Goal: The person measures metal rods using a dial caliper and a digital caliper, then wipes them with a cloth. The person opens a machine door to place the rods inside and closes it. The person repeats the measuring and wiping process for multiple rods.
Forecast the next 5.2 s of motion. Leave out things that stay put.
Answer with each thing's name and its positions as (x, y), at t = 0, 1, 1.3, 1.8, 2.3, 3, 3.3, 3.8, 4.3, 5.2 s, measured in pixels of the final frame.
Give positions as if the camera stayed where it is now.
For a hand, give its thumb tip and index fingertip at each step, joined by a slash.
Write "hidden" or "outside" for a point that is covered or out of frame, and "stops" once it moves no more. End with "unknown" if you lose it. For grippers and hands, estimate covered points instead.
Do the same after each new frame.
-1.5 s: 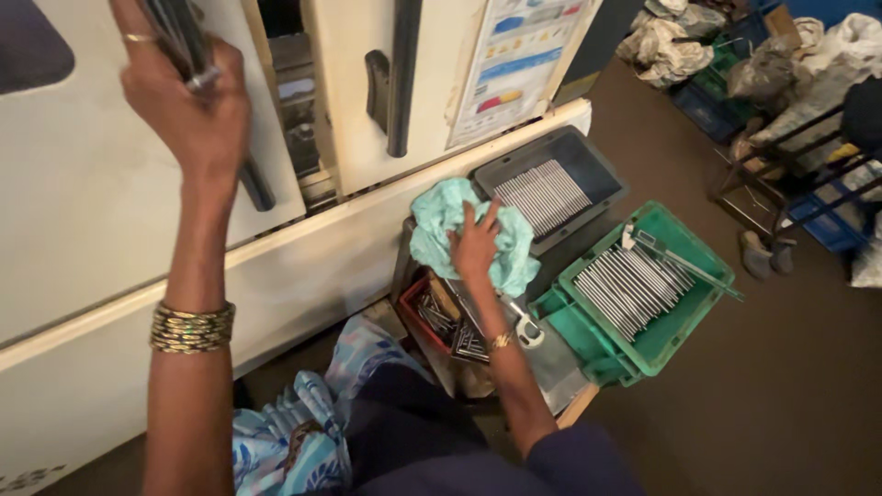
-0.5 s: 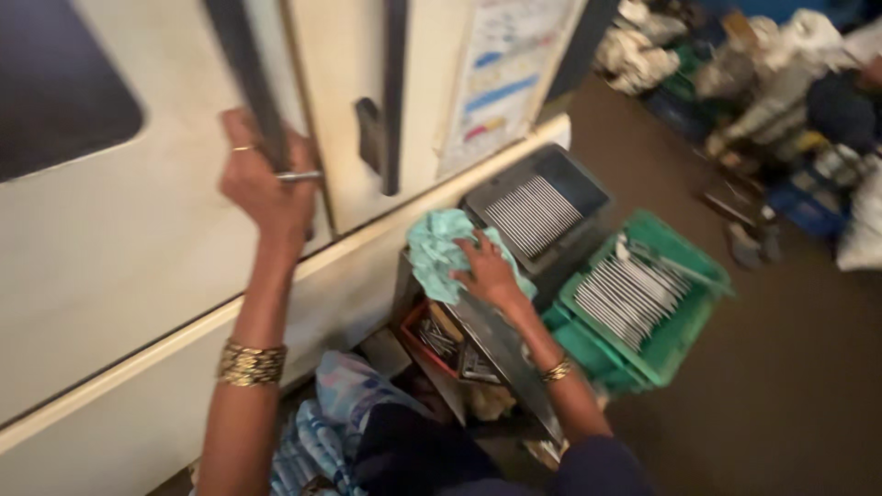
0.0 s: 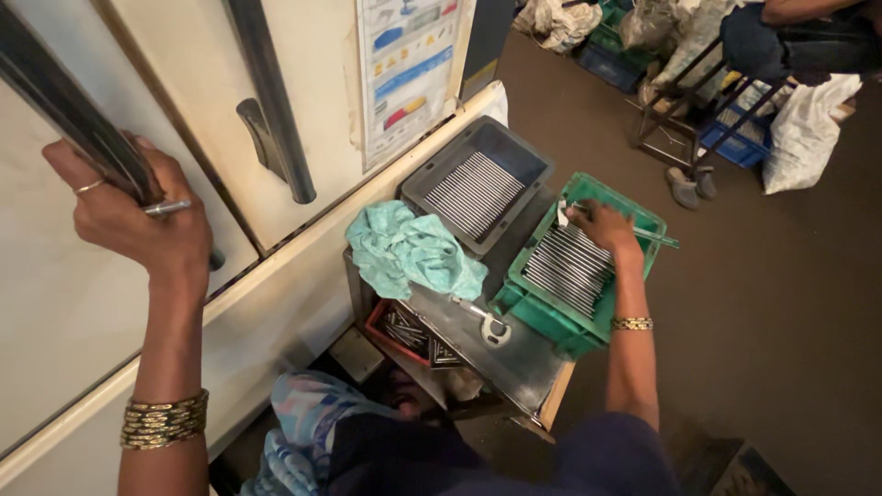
thin steel rod: (165, 208) (243, 380) outside (276, 416) (147, 408) (140, 417) (121, 416) (139, 406) (148, 401) (149, 395)
green digital caliper: (606, 223) (595, 217) (507, 265) (437, 331) (338, 456) (301, 473) (301, 475) (311, 464) (313, 444) (311, 447)
cream sliding machine door with window: (76, 255) outside stops
left hand: (132, 154)/(116, 154) (210, 353)/(211, 314) outside/(353, 422) (240, 381)/(251, 369) (68, 393)/(96, 360) (68, 392)/(99, 360) (56, 391)/(111, 355) (79, 377)/(135, 343) (91, 371)/(140, 342) (90, 364)/(136, 339)
right hand: (565, 215)/(586, 197) (559, 222)/(589, 206) (480, 280)/(490, 231) (412, 350)/(396, 302) (345, 443)/(312, 404) (313, 460)/(276, 421) (311, 463)/(275, 427) (321, 455)/(279, 422) (315, 444)/(298, 381) (314, 438)/(281, 402)

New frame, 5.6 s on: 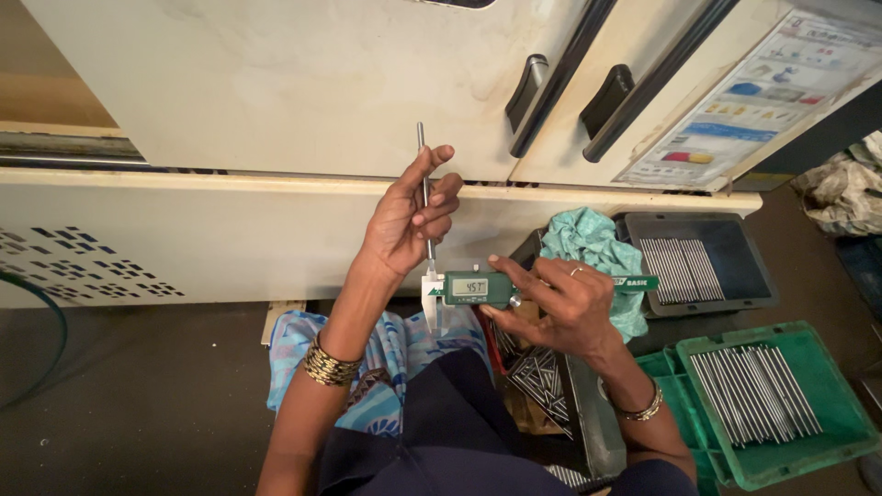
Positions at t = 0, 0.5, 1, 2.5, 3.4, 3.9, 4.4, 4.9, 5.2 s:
thin steel rod: (426, 193) (424, 193) (418, 198) (447, 257) (421, 275) (444, 261) (443, 260) (433, 285) (432, 284)
green digital caliper: (513, 288) (513, 286) (519, 290) (524, 236) (516, 259) (522, 241) (517, 240) (526, 266) (527, 265)
left hand: (421, 150)/(450, 156) (420, 152)/(447, 156) (398, 156)/(441, 170) (443, 250)/(453, 271) (421, 286)/(427, 272) (441, 260)/(446, 267) (437, 258)/(451, 262) (432, 298)/(441, 280) (431, 298)/(440, 281)
right hand: (485, 302)/(493, 256) (484, 302)/(492, 257) (494, 315)/(497, 273) (509, 255)/(523, 209) (498, 281)/(512, 231) (503, 263)/(519, 217) (511, 264)/(517, 217) (510, 289)/(527, 238) (510, 288)/(528, 237)

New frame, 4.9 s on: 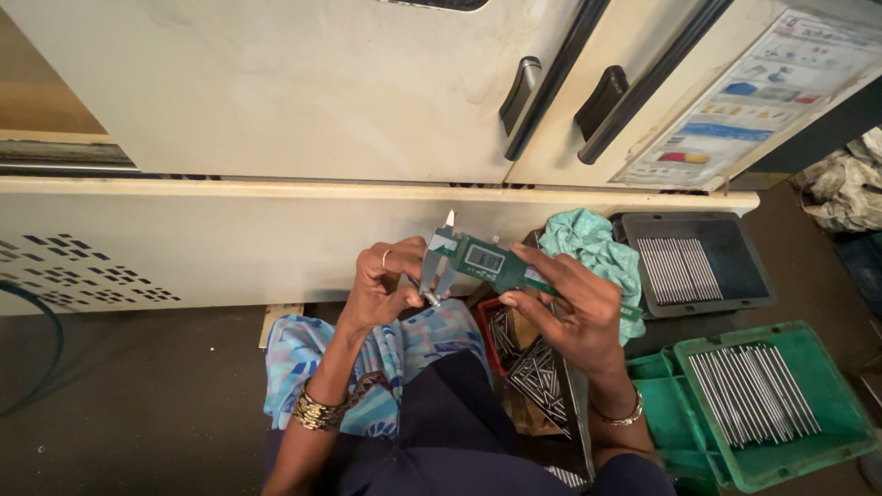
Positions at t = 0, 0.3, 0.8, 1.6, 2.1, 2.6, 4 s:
thin steel rod: (425, 292) (424, 290) (449, 289) (470, 277) (494, 281) (531, 299) (700, 264)
green digital caliper: (518, 273) (518, 272) (562, 267) (799, 411) (803, 380) stops
left hand: (424, 305)/(433, 287) (422, 305)/(432, 287) (444, 287)/(451, 292) (467, 272)/(469, 290) (489, 281)/(496, 289) (519, 302)/(529, 297) (491, 301)/(498, 300)
right hand: (503, 295)/(520, 244) (502, 294)/(520, 242) (530, 278)/(561, 250) (764, 372)/(795, 385) (727, 344)/(766, 338) (526, 318)/(525, 307) (670, 236)/(682, 238)

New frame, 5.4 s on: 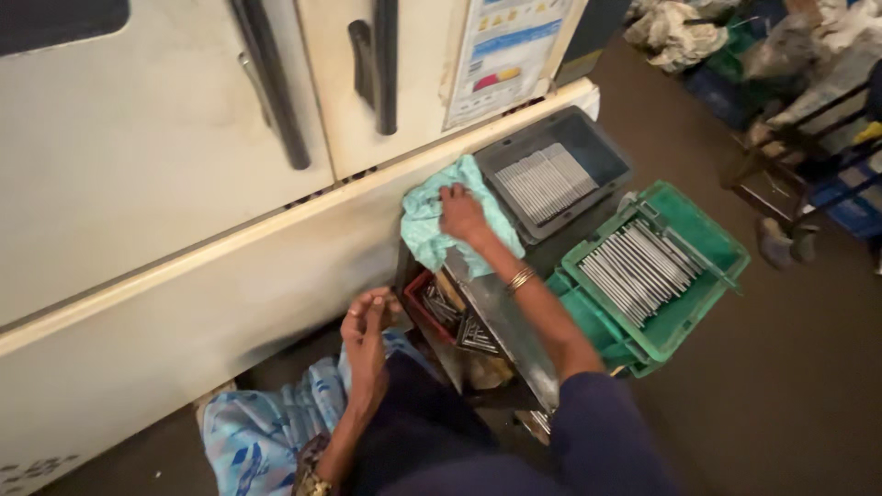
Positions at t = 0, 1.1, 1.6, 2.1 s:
cream sliding machine door with window: (145, 131) (57, 117) (56, 115) (13, 130)
left hand: (377, 300)/(385, 293) outside/(304, 29) outside/(293, 48) outside/(298, 35)
right hand: (443, 214)/(440, 193) (476, 177)/(491, 182) (480, 172)/(484, 179) (477, 171)/(480, 176)

